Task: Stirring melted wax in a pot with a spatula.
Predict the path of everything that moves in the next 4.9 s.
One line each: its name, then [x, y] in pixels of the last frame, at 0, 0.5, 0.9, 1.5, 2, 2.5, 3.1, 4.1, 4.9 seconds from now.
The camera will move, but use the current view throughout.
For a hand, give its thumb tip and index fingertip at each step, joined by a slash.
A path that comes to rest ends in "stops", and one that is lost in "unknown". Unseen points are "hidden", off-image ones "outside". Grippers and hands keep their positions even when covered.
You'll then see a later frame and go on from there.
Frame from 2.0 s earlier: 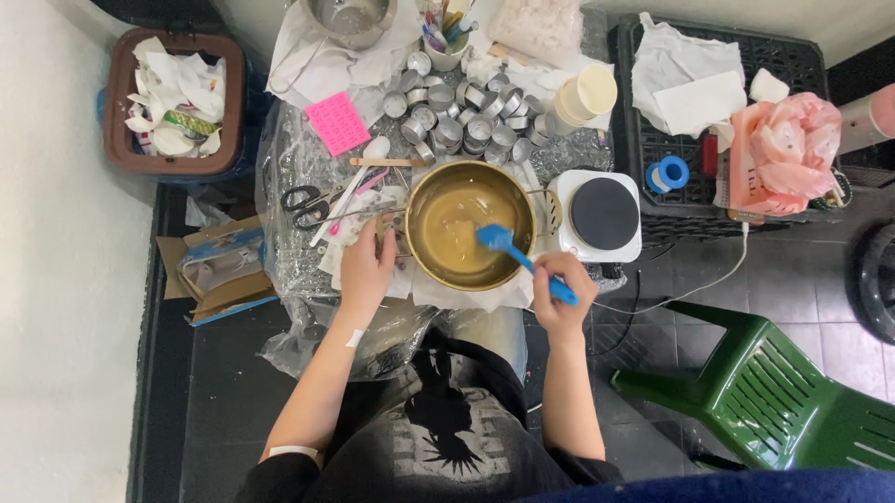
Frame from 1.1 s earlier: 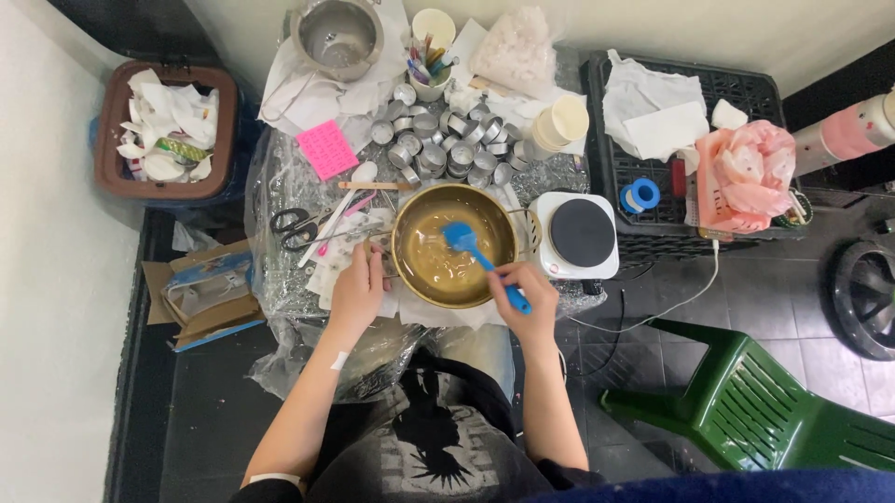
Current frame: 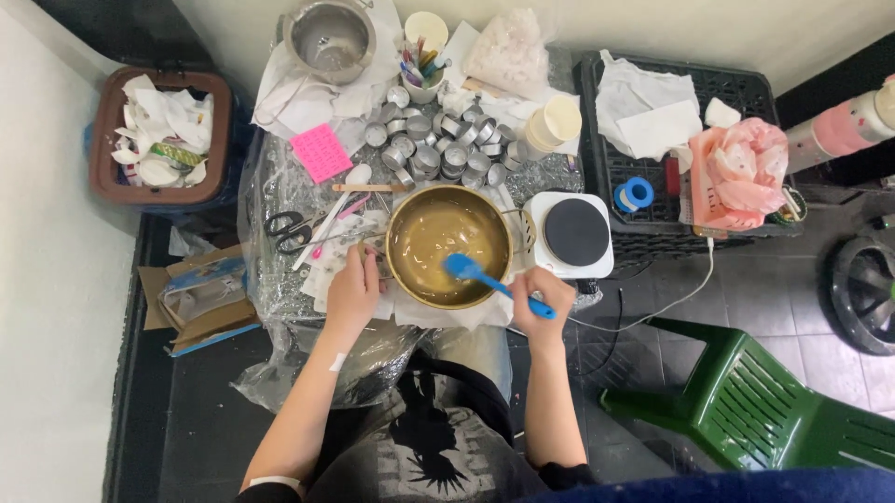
blue silicone spatula: [498, 286] [478, 278] [471, 268] [488, 283] [473, 263] [482, 274] [494, 280] [466, 272] [478, 261]
right hand: [519, 274]/[523, 290] [494, 274]/[507, 291] [490, 268]/[501, 284] [508, 270]/[515, 288] [488, 263]/[498, 278] [503, 261]/[510, 280] [516, 262]/[521, 282] [479, 266]/[493, 282] [494, 250]/[505, 272]

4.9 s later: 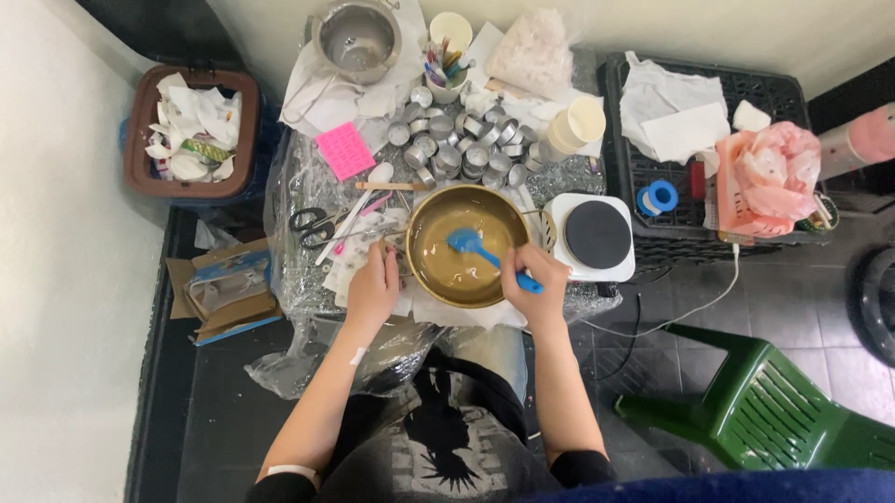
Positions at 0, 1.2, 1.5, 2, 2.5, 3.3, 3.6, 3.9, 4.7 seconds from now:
blue silicone spatula: [494, 260] [521, 282] [514, 292] [483, 265] [486, 259] [508, 268] [518, 262] [516, 272] [478, 263]
right hand: [510, 249]/[521, 272] [541, 270]/[549, 288] [534, 276]/[543, 297] [495, 260]/[511, 274] [500, 249]/[513, 265] [530, 250]/[539, 274] [544, 251]/[551, 274] [533, 259]/[543, 279] [494, 249]/[509, 267]

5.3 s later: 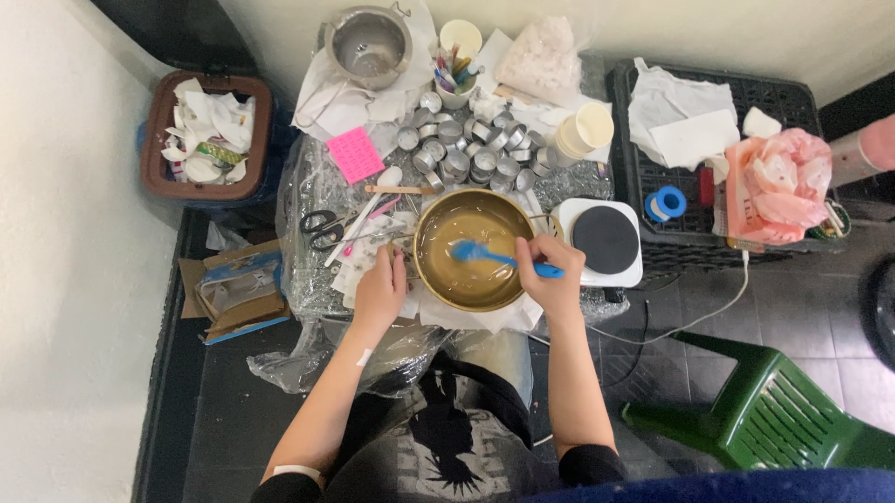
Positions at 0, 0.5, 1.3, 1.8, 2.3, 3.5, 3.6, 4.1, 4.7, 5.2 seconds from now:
blue silicone spatula: [506, 260] [524, 274] [525, 291] [500, 278] [499, 252] [531, 285] [523, 291] [489, 266] [491, 237] [516, 267]
right hand: [522, 238]/[534, 260] [542, 251]/[553, 274] [543, 270]/[551, 292] [513, 258]/[528, 278] [511, 236]/[526, 256] [555, 264]/[560, 290] [547, 269]/[551, 292] [502, 249]/[518, 268] [485, 231]/[504, 238] [512, 233]/[531, 248]

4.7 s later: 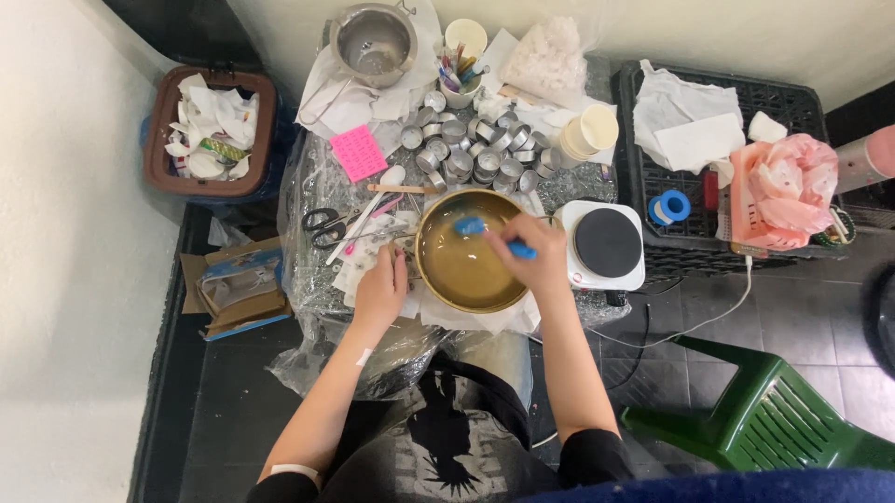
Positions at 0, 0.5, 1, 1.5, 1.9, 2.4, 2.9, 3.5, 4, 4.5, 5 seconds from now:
blue silicone spatula: [495, 239] [520, 269] [517, 219] [506, 252] [497, 222] [555, 260] [535, 297] [557, 274] [570, 268] [555, 275] [556, 292]
right hand: [489, 233]/[508, 240] [517, 234]/[535, 250] [509, 194]/[537, 210] [492, 219]/[516, 231] [492, 208]/[508, 214] [573, 256]/[571, 259] [577, 279]/[569, 284] [598, 300]/[605, 294] [605, 306]/[622, 303] [583, 296]/[585, 295] [598, 277]/[585, 285]

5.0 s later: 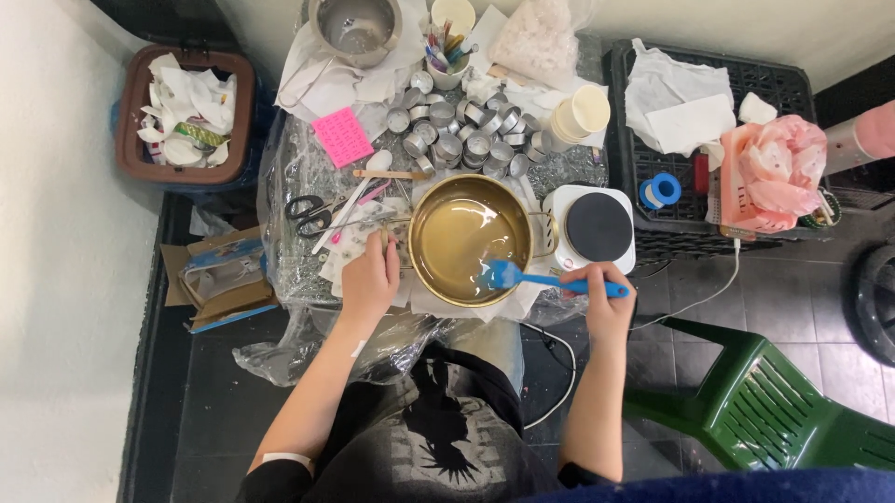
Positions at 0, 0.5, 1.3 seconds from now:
blue silicone spatula: [551, 281] [529, 267] [572, 272]
right hand: [593, 266]/[580, 274] [585, 270]/[572, 272] [610, 342]/[620, 322]

